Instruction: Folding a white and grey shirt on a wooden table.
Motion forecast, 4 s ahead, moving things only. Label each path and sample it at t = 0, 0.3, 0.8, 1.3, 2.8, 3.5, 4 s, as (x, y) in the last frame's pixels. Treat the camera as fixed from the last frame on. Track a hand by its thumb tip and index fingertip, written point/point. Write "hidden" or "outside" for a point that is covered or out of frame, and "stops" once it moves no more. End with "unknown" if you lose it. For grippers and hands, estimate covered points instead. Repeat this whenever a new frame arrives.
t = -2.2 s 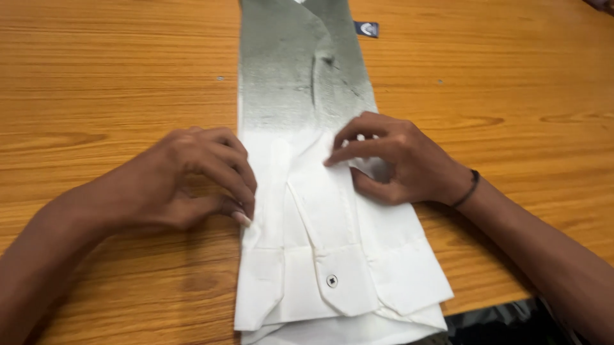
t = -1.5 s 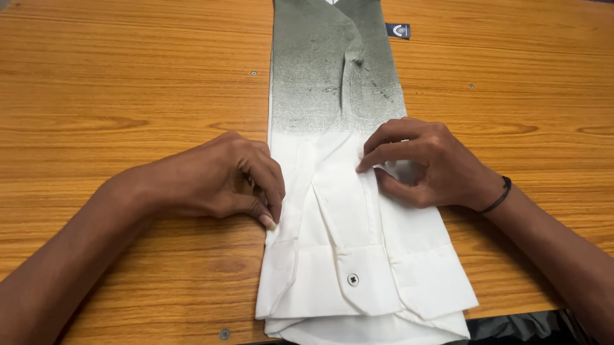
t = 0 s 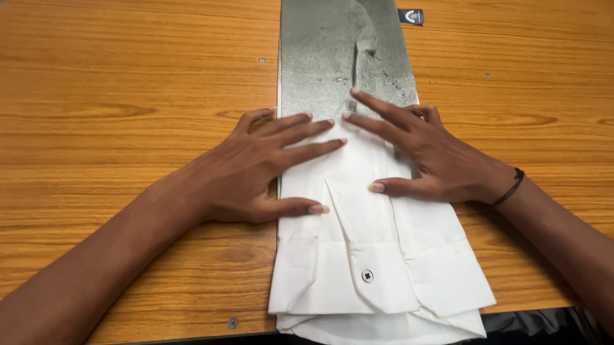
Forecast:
white and grey shirt: (346, 101) (346, 101) (349, 101) (393, 57) (297, 104) (313, 108) (309, 104)
left hand: (317, 211)/(337, 143) (326, 222)/(348, 160) (326, 222)/(347, 161) (297, 146)/(308, 93) (240, 111)/(227, 72) (202, 82)/(173, 38) (195, 85)/(173, 46)
right hand: (375, 190)/(349, 122) (379, 179)/(355, 126) (374, 173)/(349, 124) (405, 120)/(392, 81) (407, 120)/(398, 80) (448, 84)/(451, 70) (407, 94)/(413, 54)

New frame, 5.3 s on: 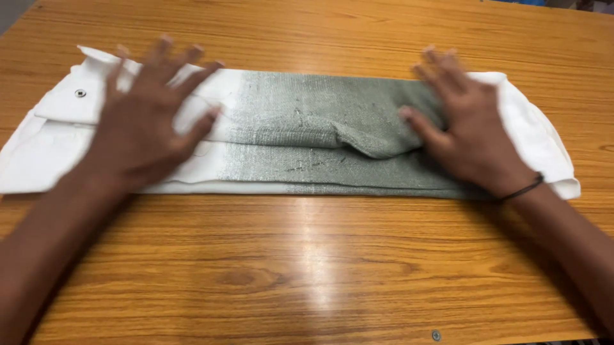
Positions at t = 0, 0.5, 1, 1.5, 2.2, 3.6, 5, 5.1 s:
left hand: (216, 112)/(212, 60) (242, 146)/(249, 105) (243, 146)/(250, 102) (242, 146)/(249, 102) (241, 143)/(248, 98) (236, 146)/(245, 102) stops
right hand: (405, 119)/(414, 72) (417, 122)/(415, 92) (431, 119)/(438, 89) (432, 118)/(440, 87) (433, 117)/(442, 86) (433, 118)/(440, 90) stops

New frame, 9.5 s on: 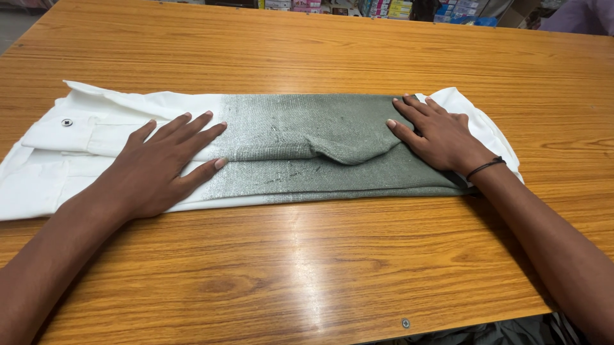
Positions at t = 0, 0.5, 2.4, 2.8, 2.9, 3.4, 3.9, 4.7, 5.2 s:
white and grey shirt: (258, 148) (258, 148) (258, 148) (258, 148) (258, 148) (258, 148) (243, 150) (225, 152) (229, 157)
left hand: (217, 166)/(222, 126) (217, 166)/(223, 126) (218, 167)/(223, 126) (217, 167)/(224, 126) (217, 167)/(224, 127) (214, 164)/(213, 120) (154, 127)/(133, 101) (340, 148)/(328, 112) (158, 149)/(135, 109)
right hand: (394, 129)/(399, 104) (394, 129)/(399, 104) (394, 129)/(399, 103) (395, 129)/(400, 103) (394, 129)/(400, 103) (394, 130)/(399, 103) (386, 131)/(391, 106) (371, 153)/(363, 117) (372, 155)/(366, 118)

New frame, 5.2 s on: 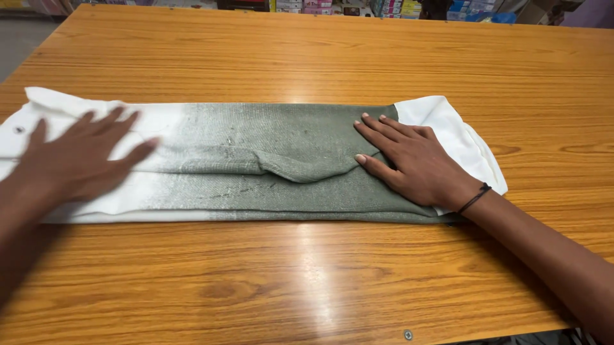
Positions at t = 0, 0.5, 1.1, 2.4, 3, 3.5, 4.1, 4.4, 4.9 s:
white and grey shirt: (217, 161) (246, 163) (242, 162) (241, 162) (281, 128) (304, 128) (303, 139) stops
left hand: (152, 152)/(133, 113) (127, 158)/(121, 121) (134, 160)/(125, 122) (119, 157)/(105, 123) (137, 168)/(133, 159) (266, 261)/(268, 247) (261, 223)/(274, 180) (265, 222)/(280, 188) (238, 218)/(264, 206)
right hand: (363, 162)/(360, 123) (402, 154)/(395, 121) (440, 118)/(441, 96) (357, 195)/(349, 142) (354, 135)/(350, 111) (331, 169)/(314, 137) (329, 186)/(305, 159) (344, 192)/(314, 166) (342, 211)/(316, 197)

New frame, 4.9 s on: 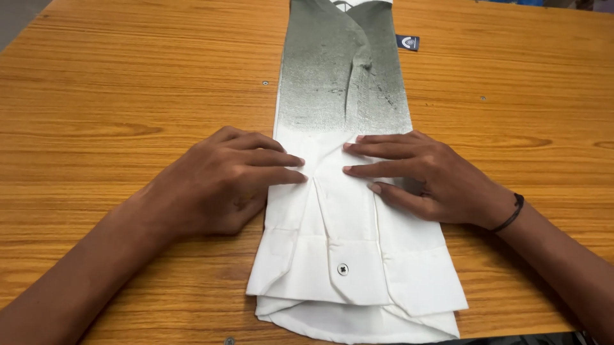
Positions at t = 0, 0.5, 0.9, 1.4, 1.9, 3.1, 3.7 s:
left hand: (271, 195)/(300, 182) (272, 211)/(291, 195) (278, 205)/(284, 200) (281, 214)/(278, 206) (270, 217)/(281, 206) (314, 235)/(327, 170) (313, 237)/(328, 172)
right hand: (379, 191)/(352, 175) (386, 234)/(369, 212) (390, 229)/(377, 223) (395, 240)/(387, 234) (398, 250)/(386, 243) (360, 209)/(343, 184) (354, 201)/(336, 163)

